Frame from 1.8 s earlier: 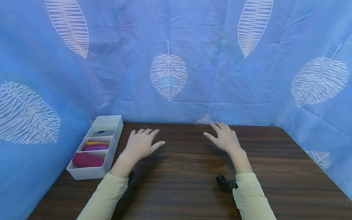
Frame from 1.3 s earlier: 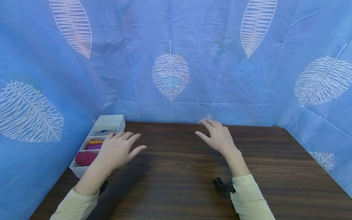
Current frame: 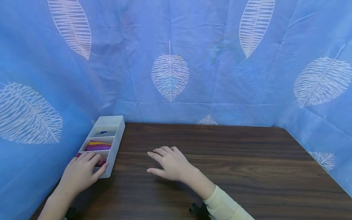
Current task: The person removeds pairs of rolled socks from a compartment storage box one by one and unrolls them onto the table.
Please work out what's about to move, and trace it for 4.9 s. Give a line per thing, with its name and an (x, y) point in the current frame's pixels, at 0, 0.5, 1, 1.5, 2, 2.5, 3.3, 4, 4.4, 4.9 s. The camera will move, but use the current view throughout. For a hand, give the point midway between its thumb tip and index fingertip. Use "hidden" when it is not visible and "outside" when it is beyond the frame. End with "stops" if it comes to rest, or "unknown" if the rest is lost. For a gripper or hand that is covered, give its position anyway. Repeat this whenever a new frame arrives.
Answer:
magenta sock pair with yellow cuffs: (101, 161) (101, 161) (101, 161) (101, 161) (101, 161) (87, 160) (85, 163) (77, 160) (85, 155) (89, 155)
left hand: (108, 165) (105, 167) (105, 167) (104, 167) (101, 167) (100, 167) (98, 167) stops
right hand: (151, 162) (137, 163) (123, 159) (111, 156) (104, 161) (103, 163) (103, 160) (103, 152) (112, 146) (119, 145)

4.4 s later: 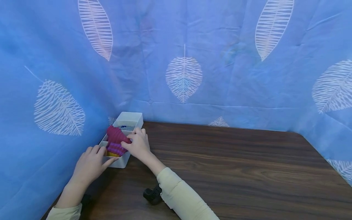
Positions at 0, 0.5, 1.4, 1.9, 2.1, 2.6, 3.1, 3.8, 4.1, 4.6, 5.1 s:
magenta sock pair with yellow cuffs: (117, 140) (122, 139) (140, 141) (156, 140) (164, 140) (179, 137) (192, 134) (197, 148) (204, 159) (210, 163) (211, 164)
left hand: (115, 158) (115, 158) (121, 159) (126, 162) (127, 160) (131, 155) (149, 143) (182, 137) (190, 142) (200, 161) (203, 169)
right hand: (128, 141) (134, 140) (151, 139) (167, 138) (174, 138) (189, 136) (202, 134) (210, 146) (216, 154) (220, 156) (215, 155)

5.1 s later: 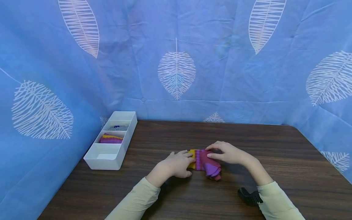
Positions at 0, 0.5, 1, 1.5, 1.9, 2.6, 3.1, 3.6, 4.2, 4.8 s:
magenta sock pair with yellow cuffs: (206, 163) (204, 163) (202, 160) (198, 163) (198, 165) (198, 161) (198, 160) (198, 160) stops
left hand: (198, 168) (196, 173) (197, 180) (202, 189) stops
right hand: (211, 153) (207, 158) (211, 155) (207, 159) (205, 157) (203, 149) (202, 144) (200, 142) (202, 140) (201, 136)

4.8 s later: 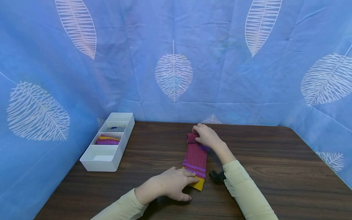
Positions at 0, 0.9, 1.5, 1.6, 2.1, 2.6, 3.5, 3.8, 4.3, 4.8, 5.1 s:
magenta sock pair with yellow cuffs: (196, 158) (196, 157) (196, 156) (196, 156) (196, 156) (196, 155) (196, 154) (196, 153) (196, 153) (196, 152) (193, 150)
left hand: (200, 190) (199, 190) (199, 191) (199, 191) (199, 190) (199, 190) (199, 190) (199, 190) (197, 190) (190, 185) (185, 176)
right hand: (198, 137) (198, 138) (195, 135) (195, 135) (192, 133) (192, 131) (190, 129) (189, 130) (191, 130) (199, 130) (205, 130)

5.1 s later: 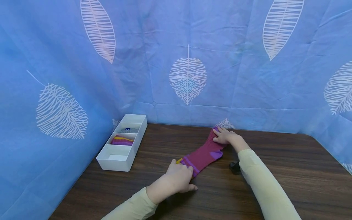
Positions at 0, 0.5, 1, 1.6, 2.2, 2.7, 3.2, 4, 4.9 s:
magenta sock pair with yellow cuffs: (205, 154) (203, 149) (210, 145) (216, 148) (212, 149) (214, 152) (223, 158) (239, 165) (262, 168)
left hand: (197, 181) (191, 162) (193, 144) (198, 140) (200, 138) (204, 139) (216, 142) (230, 146) (253, 151)
right hand: (218, 135) (226, 138) (235, 145) (243, 154) (237, 166) (241, 174) (252, 187) (270, 199) (299, 202)

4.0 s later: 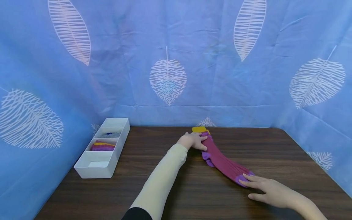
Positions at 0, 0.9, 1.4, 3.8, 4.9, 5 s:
magenta sock pair with yellow cuffs: (219, 160) (240, 161) (252, 161) (291, 162) stops
left hand: (212, 143) (232, 146) (244, 145) (280, 144) stops
right hand: (246, 190) (271, 189) (283, 188) (328, 198) (326, 191) (326, 191)

